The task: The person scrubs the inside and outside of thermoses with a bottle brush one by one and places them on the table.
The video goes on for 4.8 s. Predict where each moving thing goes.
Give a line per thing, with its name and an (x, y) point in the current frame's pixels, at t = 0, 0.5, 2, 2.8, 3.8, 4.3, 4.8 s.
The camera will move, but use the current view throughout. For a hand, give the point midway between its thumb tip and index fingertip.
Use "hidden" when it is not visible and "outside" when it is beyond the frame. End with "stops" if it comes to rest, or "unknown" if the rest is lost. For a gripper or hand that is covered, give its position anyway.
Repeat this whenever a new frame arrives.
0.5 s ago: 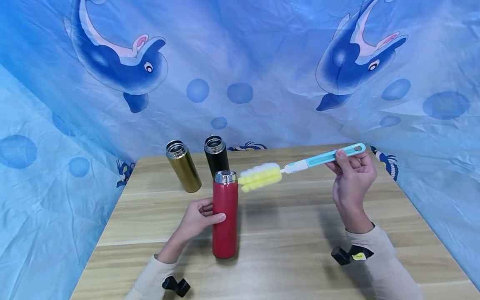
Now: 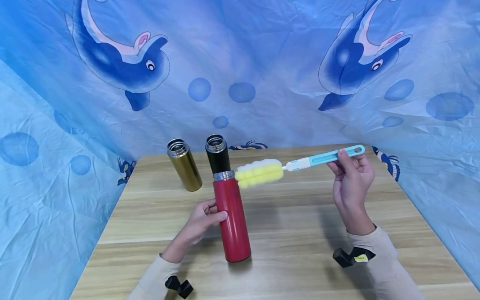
red thermos: (232, 218) (235, 217) (230, 211) (223, 202) (225, 207) stops
sponge bottle brush with blue handle: (300, 164) (286, 162) (273, 177) (274, 197) (276, 206) (277, 200) (278, 199)
left hand: (223, 209) (225, 208) (217, 202) (211, 196) (216, 199) (219, 202) (217, 204)
right hand: (341, 150) (325, 152) (309, 165) (311, 179) (313, 185) (314, 181) (315, 179)

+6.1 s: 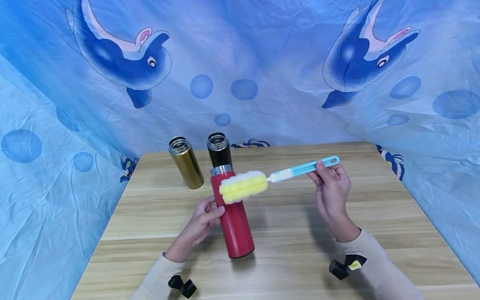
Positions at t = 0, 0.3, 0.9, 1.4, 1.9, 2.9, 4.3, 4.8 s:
red thermos: (233, 213) (233, 215) (233, 214) (232, 213) (230, 212) (229, 210) (223, 204) (225, 206)
sponge bottle brush with blue handle: (280, 176) (278, 169) (279, 162) (277, 166) (276, 172) (277, 185) (282, 206) (281, 204)
right hand: (318, 162) (317, 157) (319, 152) (316, 156) (314, 162) (315, 170) (318, 183) (317, 181)

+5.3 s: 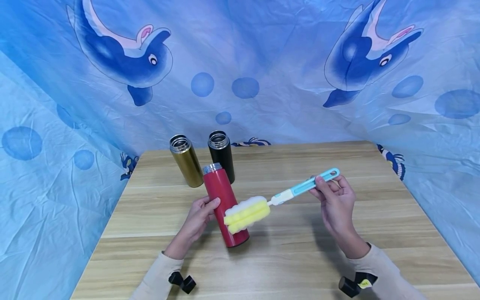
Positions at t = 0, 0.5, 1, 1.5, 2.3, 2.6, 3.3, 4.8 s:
red thermos: (225, 204) (223, 203) (223, 203) (220, 201) (221, 200) (220, 200) (219, 199) (198, 196)
sponge bottle brush with blue handle: (282, 197) (281, 193) (278, 195) (283, 211) (282, 223) (283, 221) (284, 219) (298, 203)
left hand: (216, 200) (214, 200) (212, 198) (209, 194) (210, 195) (209, 195) (209, 195) (187, 193)
right hand: (319, 178) (321, 176) (317, 177) (320, 187) (315, 201) (315, 200) (316, 200) (334, 188)

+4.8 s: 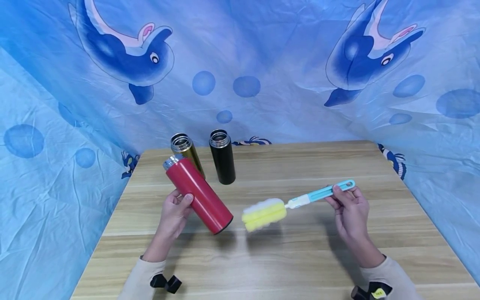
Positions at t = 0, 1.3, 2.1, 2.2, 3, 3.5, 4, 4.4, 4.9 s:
red thermos: (199, 195) (149, 170) (150, 166) stops
sponge bottle brush with blue handle: (299, 202) (320, 185) (322, 186) (322, 186) (321, 187) (322, 189) (317, 193) (315, 193) (314, 194)
left hand: (188, 191) (141, 171) (141, 165) (141, 165) (128, 170) (169, 170) (181, 160) stops
right hand: (335, 187) (359, 178) (358, 179) (358, 180) (358, 180) (359, 181) (355, 185) (352, 185) (351, 184)

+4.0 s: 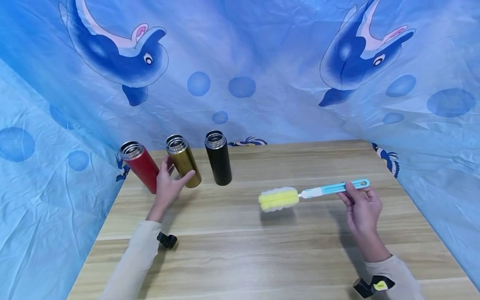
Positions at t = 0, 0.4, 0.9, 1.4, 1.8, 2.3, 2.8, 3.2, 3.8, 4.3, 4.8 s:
gold thermos: (184, 162) (184, 162) (183, 161) (182, 167) (184, 176) (192, 185) (201, 195) (208, 197) (215, 198) stops
sponge bottle brush with blue handle: (313, 193) (312, 193) (310, 193) (311, 192) (314, 186) (318, 168) (312, 156) (304, 146) (293, 144) (292, 149) (291, 152)
left hand: (176, 162) (179, 161) (179, 161) (179, 166) (180, 174) (189, 185) (198, 195) (205, 197) (214, 197) (214, 199) (217, 200)
right hand: (350, 184) (347, 184) (346, 183) (346, 182) (351, 176) (358, 154) (354, 139) (348, 126) (335, 121) (333, 123) (329, 125)

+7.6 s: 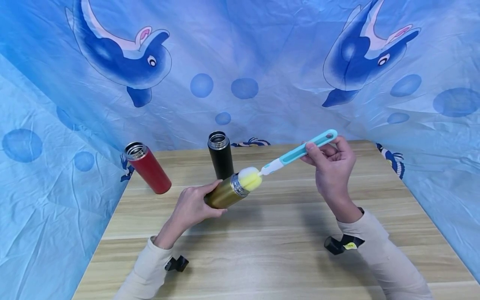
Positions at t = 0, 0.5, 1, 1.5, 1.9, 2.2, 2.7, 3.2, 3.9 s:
sponge bottle brush with blue handle: (275, 165) (273, 167) (269, 169) (266, 170) (265, 171) (263, 174) (261, 175) (260, 177) (258, 178)
right hand: (310, 142) (308, 146) (303, 148) (300, 149) (299, 151) (297, 153) (294, 157) (293, 158) (291, 159)

